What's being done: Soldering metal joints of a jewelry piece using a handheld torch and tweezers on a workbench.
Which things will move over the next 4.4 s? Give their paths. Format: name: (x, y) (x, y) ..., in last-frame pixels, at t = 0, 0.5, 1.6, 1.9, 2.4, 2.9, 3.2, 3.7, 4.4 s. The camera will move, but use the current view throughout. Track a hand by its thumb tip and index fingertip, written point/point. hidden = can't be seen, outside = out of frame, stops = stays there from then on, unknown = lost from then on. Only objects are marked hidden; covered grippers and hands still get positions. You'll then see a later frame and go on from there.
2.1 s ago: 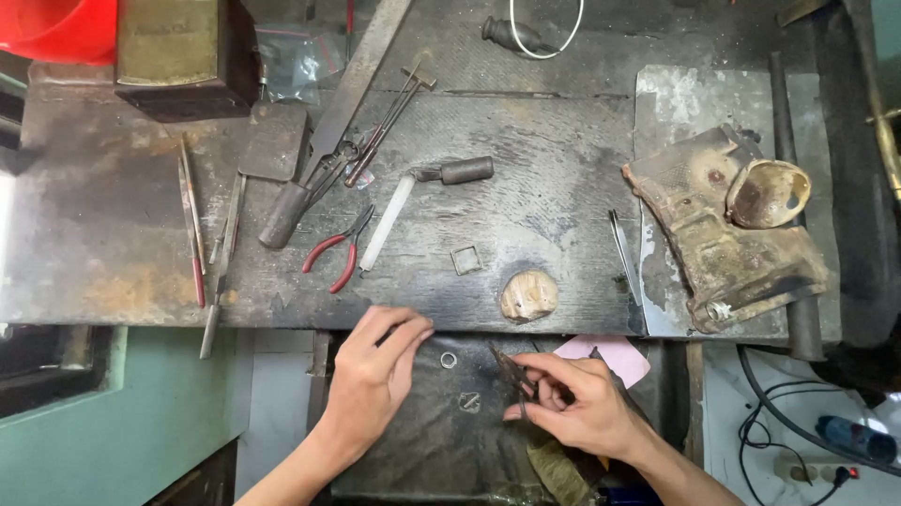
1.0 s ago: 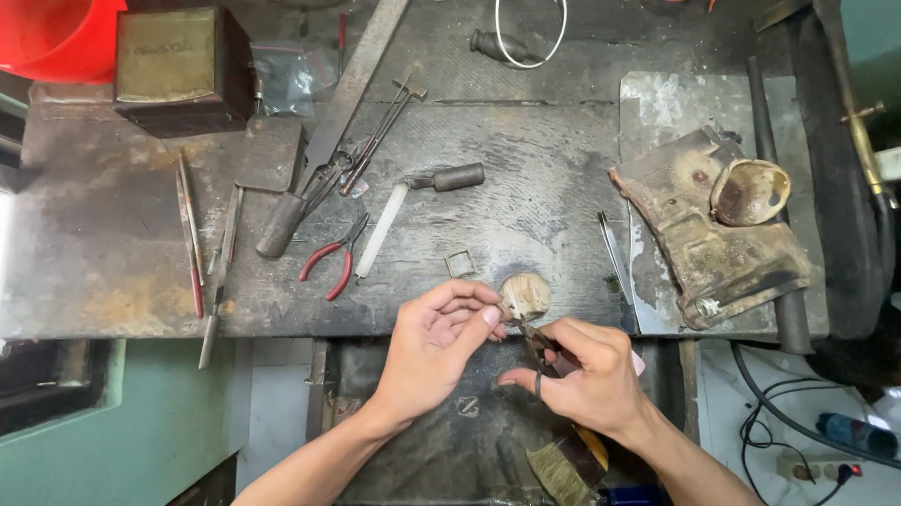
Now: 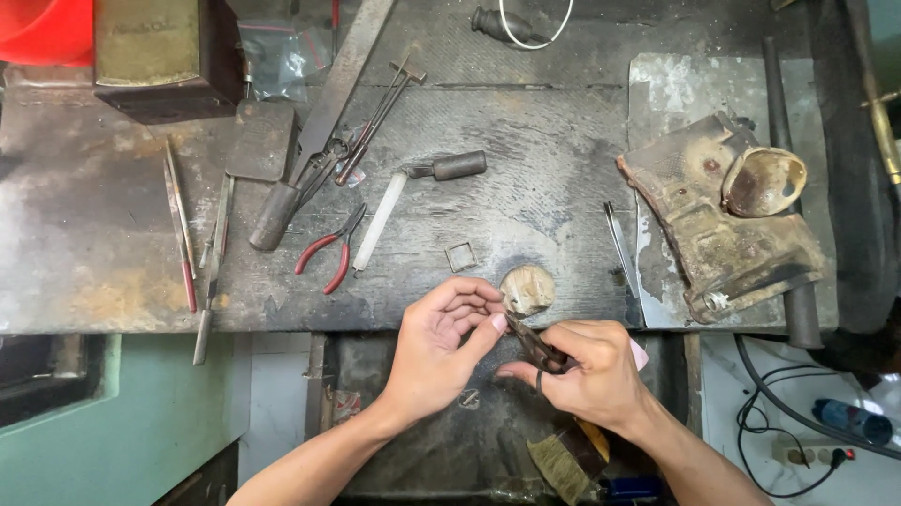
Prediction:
small dark metal scissors: (534, 347) (536, 351) (513, 353) (496, 362) (489, 390) (490, 437) stops
steel tweezers: (622, 257) (622, 257) (622, 257) (622, 257) (622, 257) (622, 257) (615, 232) (520, 350) (503, 345)
small square metal frame: (460, 256) (460, 256) (460, 256) (460, 256) (460, 256) (460, 256) (460, 256) (457, 276) (457, 275)
tiny silver solder piece: (505, 312) (507, 315) (484, 317) (455, 302) (407, 278) (407, 278) hidden hidden hidden
left hand: (503, 319)/(500, 300) (506, 323)/(500, 305) (483, 324)/(499, 313) (419, 297)/(424, 292) (402, 309)/(409, 287) (433, 327)/(423, 295) (458, 277)/(451, 230) (458, 291)/(452, 247) (459, 293)/(449, 245)
right hand: (498, 374)/(568, 369) (497, 379)/(569, 373) (483, 373)/(550, 378) (472, 390)/(504, 364) (499, 422)/(504, 390) (519, 425)/(514, 419) (600, 262)/(623, 237) (525, 370)/(519, 339) (507, 359)/(513, 351)

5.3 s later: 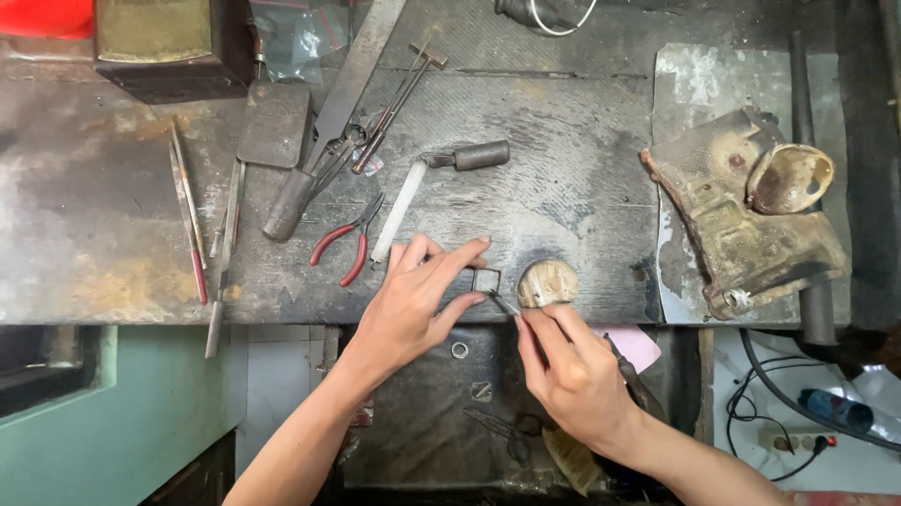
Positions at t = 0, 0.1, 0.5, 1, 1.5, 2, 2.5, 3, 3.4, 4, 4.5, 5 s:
steel tweezers: (518, 318) (514, 309) (510, 305) (513, 303) (513, 307) (516, 307) (512, 301) stops
left hand: (483, 298)/(484, 245) (483, 301)/(485, 244) (482, 300)/(484, 246) (483, 299)/(484, 247) (485, 296)/(482, 268) (486, 294)/(482, 283) (485, 296)/(480, 269) (485, 297)/(480, 264) (483, 297)/(480, 262) (478, 298)/(485, 257) stops
right hand: (521, 323)/(521, 312) (514, 316)/(514, 309) (508, 313)/(512, 301) (511, 312)/(516, 296) (511, 316)/(514, 302) (516, 315)/(521, 303) (513, 314)/(517, 298) (511, 313)/(517, 299) (514, 312)/(520, 299) (514, 313)/(514, 295) (515, 316)/(515, 298) (519, 312)/(519, 303)

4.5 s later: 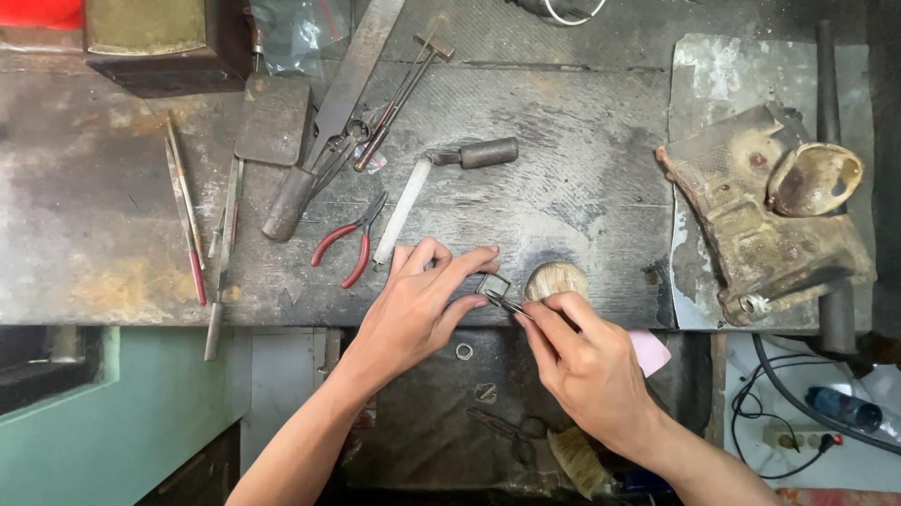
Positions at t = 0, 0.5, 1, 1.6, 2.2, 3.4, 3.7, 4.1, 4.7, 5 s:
steel tweezers: (518, 309) (521, 307) (521, 307) (521, 307) (703, 355) (800, 363) (802, 366) (803, 366) (802, 367) (809, 370)
right hand: (522, 321)/(522, 303) (527, 317)/(526, 308) (520, 316)/(522, 308) (519, 316)/(521, 305) (700, 346)/(703, 346) (791, 353)/(802, 356) (797, 354)/(807, 357) (796, 353)/(803, 357) (794, 352)/(803, 355) (800, 356)/(811, 359)

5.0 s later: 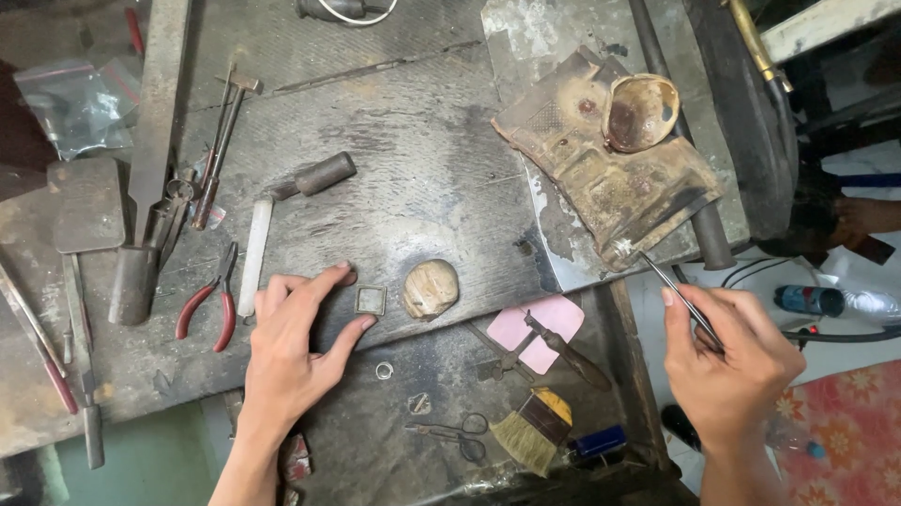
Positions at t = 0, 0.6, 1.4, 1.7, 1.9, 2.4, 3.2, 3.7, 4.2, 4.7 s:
steel tweezers: (681, 298) (680, 299) (676, 298) (675, 299) (676, 299) (678, 298) (677, 298) (678, 297) (677, 297) (563, 298)
right hand: (671, 287)/(681, 287) (668, 287)/(680, 286) (664, 286)/(676, 285) (664, 287)/(675, 286) (664, 288)/(676, 287) (666, 288)/(677, 287) (665, 286)/(674, 287) (667, 288)/(678, 287) (662, 283)/(676, 284) (555, 309)/(560, 294)

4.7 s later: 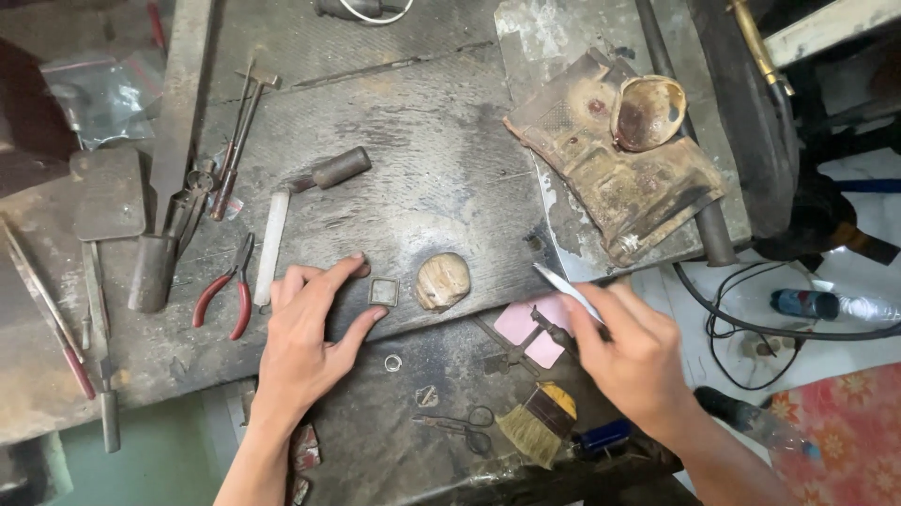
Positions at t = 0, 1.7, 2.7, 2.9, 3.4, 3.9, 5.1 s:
steel tweezers: (570, 294) (431, 233) stops
brass handheld gas torch: (753, 39) (753, 39) (753, 39) (753, 39) (747, 46) (854, 179) (672, 220)
left hand: (383, 313)/(358, 263) (381, 452)/(381, 420) (431, 439)/(437, 402) (420, 448)/(421, 404) (460, 461)/(467, 419) outside/(842, 260) (700, 291)/(720, 295)
right hand: (564, 304)/(569, 289) (552, 481)/(571, 479) (558, 485)/(575, 500) (580, 498)/(577, 465) (725, 76)/(759, 128) (791, 300)/(806, 306) (696, 372)/(680, 374)

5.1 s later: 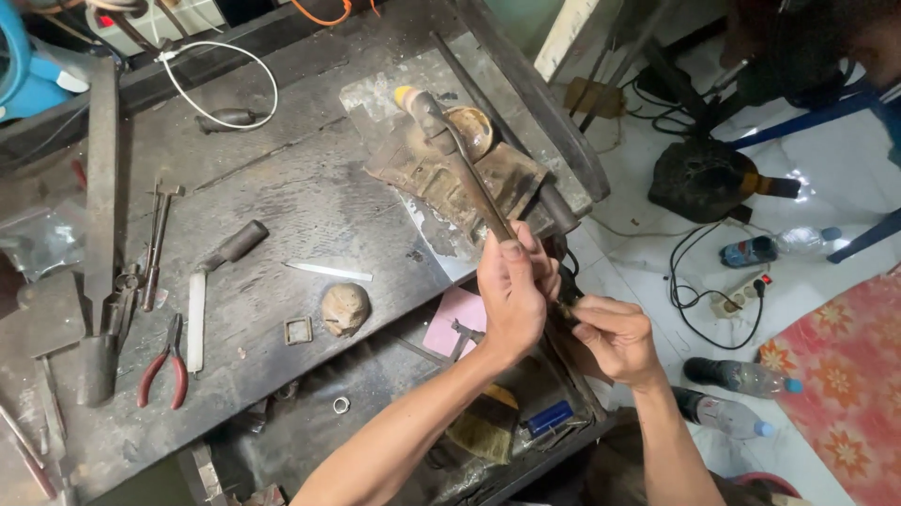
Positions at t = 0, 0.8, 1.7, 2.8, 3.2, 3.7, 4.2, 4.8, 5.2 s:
brass handheld gas torch: (483, 201) (516, 192) (602, 296) (609, 301) (608, 313) (598, 311) (607, 315) (605, 314) (599, 313)
blue lighter: (548, 419) (548, 419) hidden (620, 268) (584, 256) (567, 257) (556, 257) (547, 316) (500, 330)
left hand: (506, 245)/(535, 246) (546, 238)/(560, 253) (613, 360)/(602, 277) (615, 373)/(630, 341) (607, 378)/(633, 360) (611, 381)/(613, 359) (608, 385)/(611, 366) (607, 387)/(613, 360) (610, 381)/(604, 359)
right hand: (570, 319)/(562, 326) (578, 305)/(567, 316) (532, 426)/(514, 402) (590, 251)/(601, 253) (558, 242)/(572, 229) (543, 250)/(559, 248) (538, 250)/(544, 255) (531, 337)/(531, 314) (615, 310)/(588, 322)

